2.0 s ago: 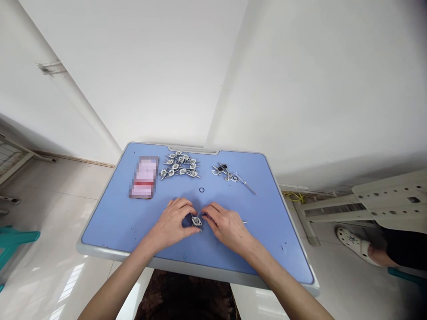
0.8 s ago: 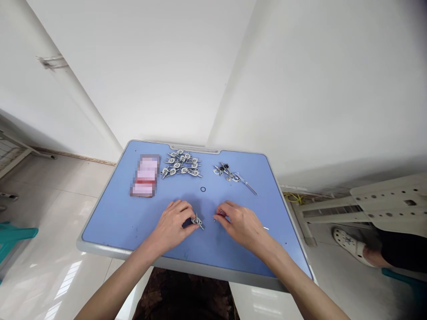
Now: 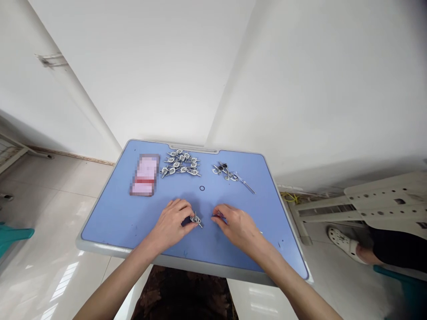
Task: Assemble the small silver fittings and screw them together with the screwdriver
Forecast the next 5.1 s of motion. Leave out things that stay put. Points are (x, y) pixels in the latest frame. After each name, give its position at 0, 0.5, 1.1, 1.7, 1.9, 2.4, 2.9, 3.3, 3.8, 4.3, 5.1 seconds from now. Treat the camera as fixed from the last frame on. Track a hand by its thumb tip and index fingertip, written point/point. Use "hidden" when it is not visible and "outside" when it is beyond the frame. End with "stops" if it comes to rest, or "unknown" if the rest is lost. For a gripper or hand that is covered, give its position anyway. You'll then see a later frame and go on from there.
small red-handled screwdriver: (260, 233) hidden hidden hidden hidden hidden hidden hidden hidden hidden (230, 208)
right hand: (217, 217)/(215, 217) (220, 213)/(215, 214) (216, 217)/(217, 219) (220, 216)/(216, 219) (218, 216)/(215, 216) (219, 215)/(215, 215) (218, 212)/(213, 215) (209, 219)/(200, 222) (212, 221)/(199, 223) (210, 219)/(199, 224) (224, 198)/(216, 198)

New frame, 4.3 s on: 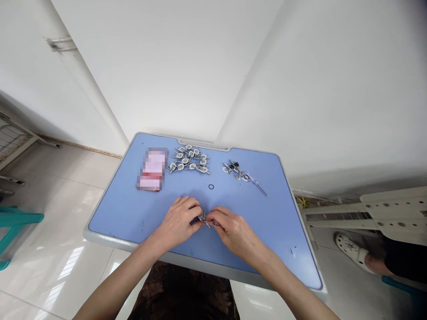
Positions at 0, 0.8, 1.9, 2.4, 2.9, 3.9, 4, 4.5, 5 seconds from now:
small red-handled screwdriver: hidden (243, 210) (222, 210) (215, 210) (218, 213) (217, 211) (217, 211) (215, 209) (217, 212)
right hand: (218, 220)/(207, 223) (237, 199)/(227, 198) (228, 204)/(224, 199) (210, 215)/(216, 213) (218, 212)/(208, 202) (217, 208)/(208, 197) (213, 207)/(208, 197) (210, 210)/(208, 199) (222, 208)/(207, 198)

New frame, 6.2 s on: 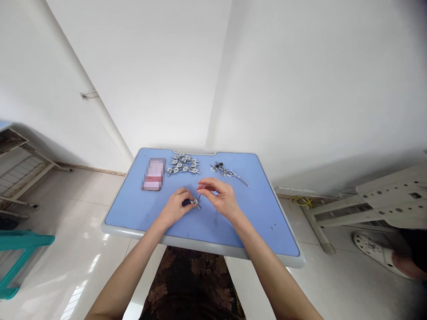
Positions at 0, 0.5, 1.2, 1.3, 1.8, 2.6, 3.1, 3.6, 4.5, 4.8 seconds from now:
left hand: (195, 203)/(194, 203) (195, 204)/(197, 197) (186, 192)/(186, 189) (186, 191)/(186, 189) (194, 211)/(198, 199) (194, 208)/(195, 202) stops

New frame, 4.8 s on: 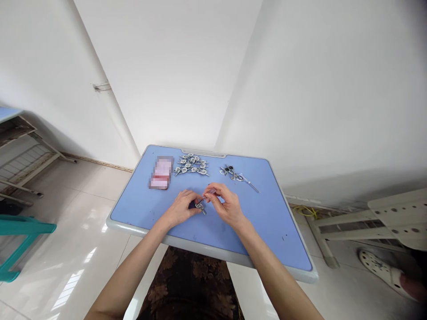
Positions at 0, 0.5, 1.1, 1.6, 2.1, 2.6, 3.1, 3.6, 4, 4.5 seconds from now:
right hand: (208, 194)/(205, 190) (197, 191)/(197, 191) (206, 188)/(197, 183) (201, 190)/(198, 188) (199, 191)/(200, 190) (201, 193)/(199, 191) (214, 187)/(212, 183) (210, 191)/(209, 187) (211, 190)/(210, 188) (207, 194)/(202, 185)

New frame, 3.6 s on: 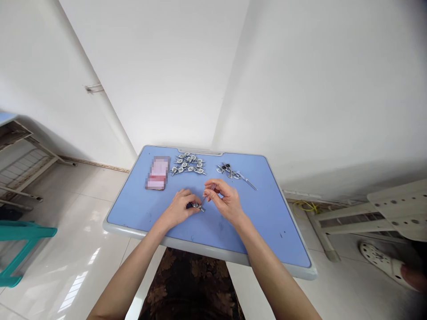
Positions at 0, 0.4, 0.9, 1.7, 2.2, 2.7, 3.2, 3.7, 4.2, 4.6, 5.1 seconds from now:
right hand: (206, 190)/(204, 187) (207, 189)/(206, 187) (203, 193)/(198, 185) (203, 188)/(202, 189) (204, 191)/(202, 190) (203, 192)/(201, 193) (194, 193)/(192, 195) (200, 188)/(198, 186) (218, 184)/(211, 181) (216, 186)/(209, 183) (214, 187)/(208, 184)

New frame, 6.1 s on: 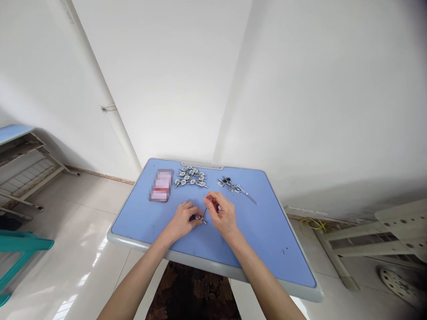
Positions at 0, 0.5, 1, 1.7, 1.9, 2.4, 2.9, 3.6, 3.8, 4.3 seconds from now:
silver valve fitting with cover plate: (199, 218) (198, 212) (196, 190) (199, 185) stops
small red-handled screwdriver: (211, 204) (233, 194) (234, 192) (255, 196) (262, 198) (259, 200) hidden hidden hidden hidden
silver valve body with black centre: (225, 181) (225, 181) (225, 181) (225, 181) (225, 181) (225, 181) (224, 181) (212, 214) (206, 214) (206, 216)
left hand: (201, 220)/(203, 218) (199, 214)/(201, 213) (197, 191)/(199, 190) (196, 189)/(202, 182) (197, 188)/(202, 181) (191, 184)/(198, 178) (191, 183)/(198, 180) (205, 200)/(214, 201) (206, 201)/(216, 202) (200, 194)/(207, 194)
right hand: (205, 200)/(204, 201) (241, 180)/(239, 185) (245, 179)/(243, 184) (265, 181)/(261, 185) (270, 183)/(265, 184) (256, 180)/(254, 183) (225, 183)/(224, 180) (214, 216)/(213, 212) (206, 217)/(206, 214) (230, 186)/(226, 185)

